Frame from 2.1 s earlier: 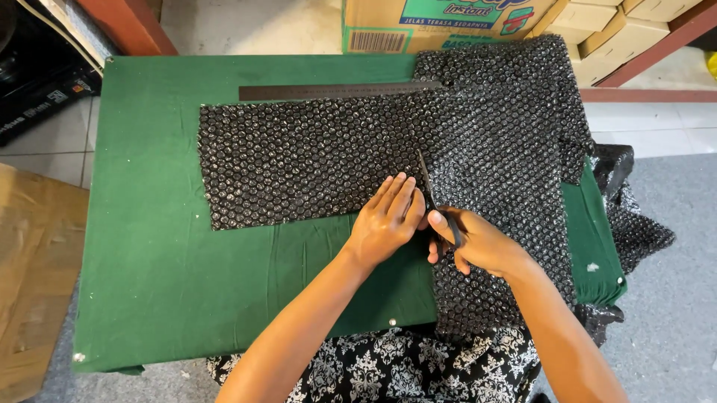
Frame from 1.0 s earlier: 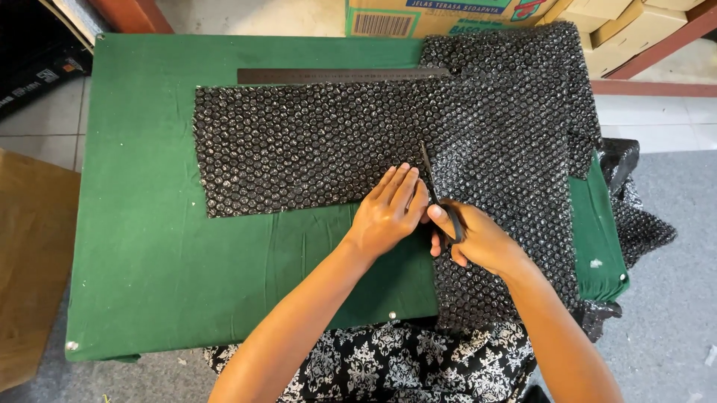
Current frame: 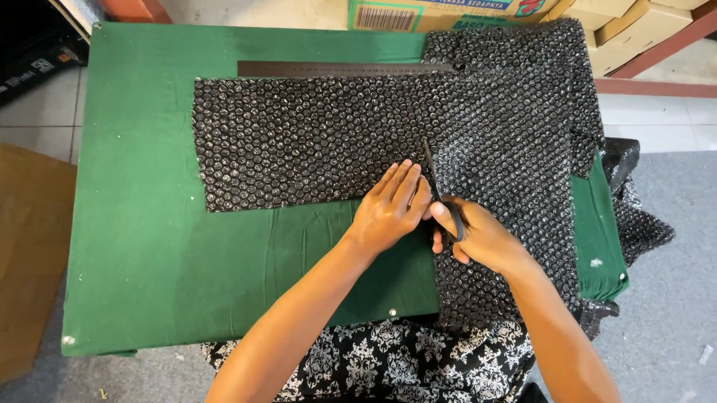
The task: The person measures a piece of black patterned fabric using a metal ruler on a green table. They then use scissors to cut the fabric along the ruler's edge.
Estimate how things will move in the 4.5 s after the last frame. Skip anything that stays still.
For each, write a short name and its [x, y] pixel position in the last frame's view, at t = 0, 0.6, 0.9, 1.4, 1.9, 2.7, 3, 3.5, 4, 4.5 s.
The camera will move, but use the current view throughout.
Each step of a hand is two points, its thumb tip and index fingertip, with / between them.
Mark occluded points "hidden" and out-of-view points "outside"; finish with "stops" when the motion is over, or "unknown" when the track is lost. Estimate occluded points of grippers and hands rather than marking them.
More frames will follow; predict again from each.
black-handled scissors: [439, 196] [440, 191] [440, 189] [439, 186] [438, 183] [438, 182] [438, 182] [438, 181] [438, 174] [436, 175]
right hand: [433, 203]/[429, 224] [431, 196]/[427, 212] [432, 192]/[427, 208] [432, 188]/[426, 205] [430, 187]/[428, 213] [431, 186]/[435, 215] [430, 188]/[435, 216] [424, 183]/[429, 213] [427, 177]/[429, 206] [425, 176]/[428, 206]

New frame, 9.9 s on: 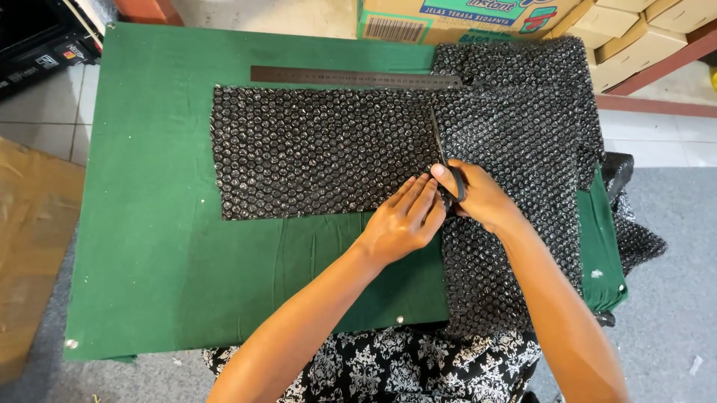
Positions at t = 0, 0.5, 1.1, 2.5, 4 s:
right hand: [431, 166]/[445, 192] [431, 164]/[447, 190] [430, 169]/[446, 195] [435, 160]/[451, 183] [430, 151]/[448, 178]

